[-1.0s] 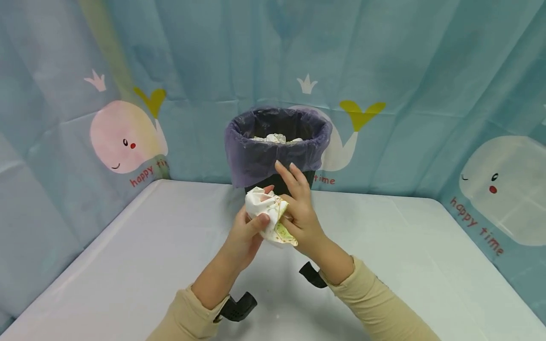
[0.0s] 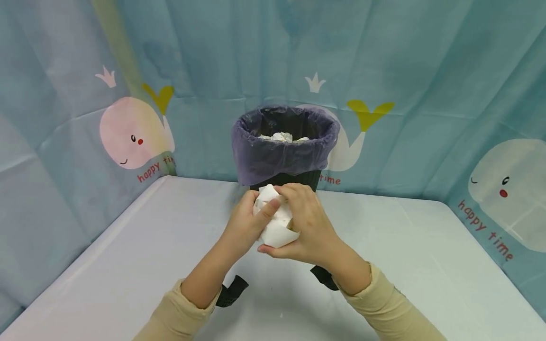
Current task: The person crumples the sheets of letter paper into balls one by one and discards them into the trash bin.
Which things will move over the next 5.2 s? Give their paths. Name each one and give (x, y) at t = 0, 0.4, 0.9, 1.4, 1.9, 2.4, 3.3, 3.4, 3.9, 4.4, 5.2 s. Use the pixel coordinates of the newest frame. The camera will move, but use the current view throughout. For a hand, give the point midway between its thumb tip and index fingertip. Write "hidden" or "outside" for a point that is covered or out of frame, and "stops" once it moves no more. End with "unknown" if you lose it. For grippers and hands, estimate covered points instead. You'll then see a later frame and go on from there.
crumpled white letter paper with yellow-green print: (275, 218) (275, 222) (288, 201) (278, 201) (287, 218) (293, 219) (291, 222) (292, 221) (292, 216) (287, 219) (291, 214)
left hand: (271, 203) (267, 210) (276, 198) (269, 202) (273, 212) (276, 210) (283, 223) (284, 223) (282, 213) (279, 207) (289, 213)
right hand: (261, 225) (273, 218) (291, 206) (276, 210) (289, 213) (291, 222) (291, 231) (293, 232) (291, 217) (280, 215) (284, 212)

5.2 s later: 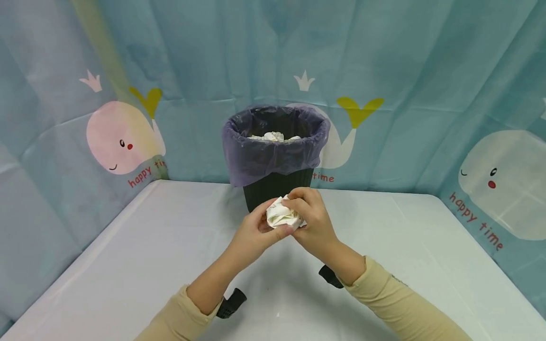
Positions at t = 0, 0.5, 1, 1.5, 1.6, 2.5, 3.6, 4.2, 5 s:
crumpled white letter paper with yellow-green print: (283, 214) (271, 205) (278, 207) (282, 199) (283, 198) (280, 212) (276, 205) (280, 207) (284, 202)
left hand: (281, 213) (263, 205) (273, 208) (273, 204) (274, 205) (275, 216) (264, 206) (267, 209) (269, 205)
right hand: (276, 213) (270, 207) (275, 210) (288, 189) (286, 190) (278, 220) (271, 208) (267, 212) (275, 208)

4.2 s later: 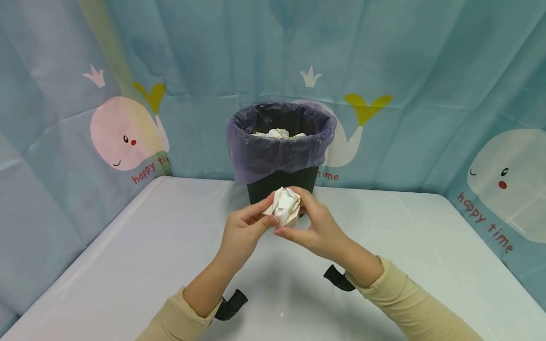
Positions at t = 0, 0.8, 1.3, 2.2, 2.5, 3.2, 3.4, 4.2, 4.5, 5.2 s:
crumpled white letter paper with yellow-green print: (285, 207) (290, 201) (289, 207) (283, 218) (284, 225) (282, 224) (286, 223) (297, 220) (294, 225) (282, 213)
left hand: (272, 208) (274, 204) (275, 209) (273, 220) (274, 229) (273, 226) (273, 223) (282, 224) (283, 227) (277, 213)
right hand: (272, 211) (280, 207) (284, 212) (278, 221) (279, 230) (276, 225) (276, 224) (294, 211) (290, 218) (284, 205)

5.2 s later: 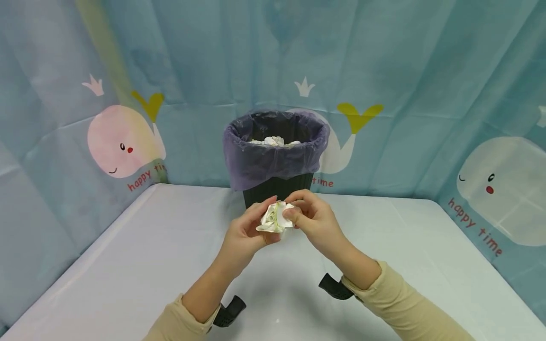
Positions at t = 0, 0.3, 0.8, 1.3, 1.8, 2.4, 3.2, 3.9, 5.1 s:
right hand: (279, 210) (272, 213) (270, 228) (270, 233) (271, 223) (282, 205) (269, 208) (274, 209) (269, 223)

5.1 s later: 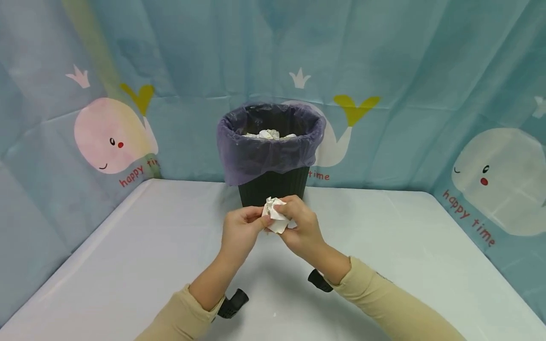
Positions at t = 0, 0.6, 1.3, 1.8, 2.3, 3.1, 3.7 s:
crumpled white letter paper with yellow-green print: (276, 215) (277, 213) (283, 208) (275, 210) (280, 214) (286, 212) (300, 215)
left hand: (266, 217) (265, 216) (267, 203) (265, 207) (271, 213) (264, 201) (218, 120)
right hand: (265, 219) (267, 220) (282, 206) (270, 210) (273, 221) (277, 214) (292, 214)

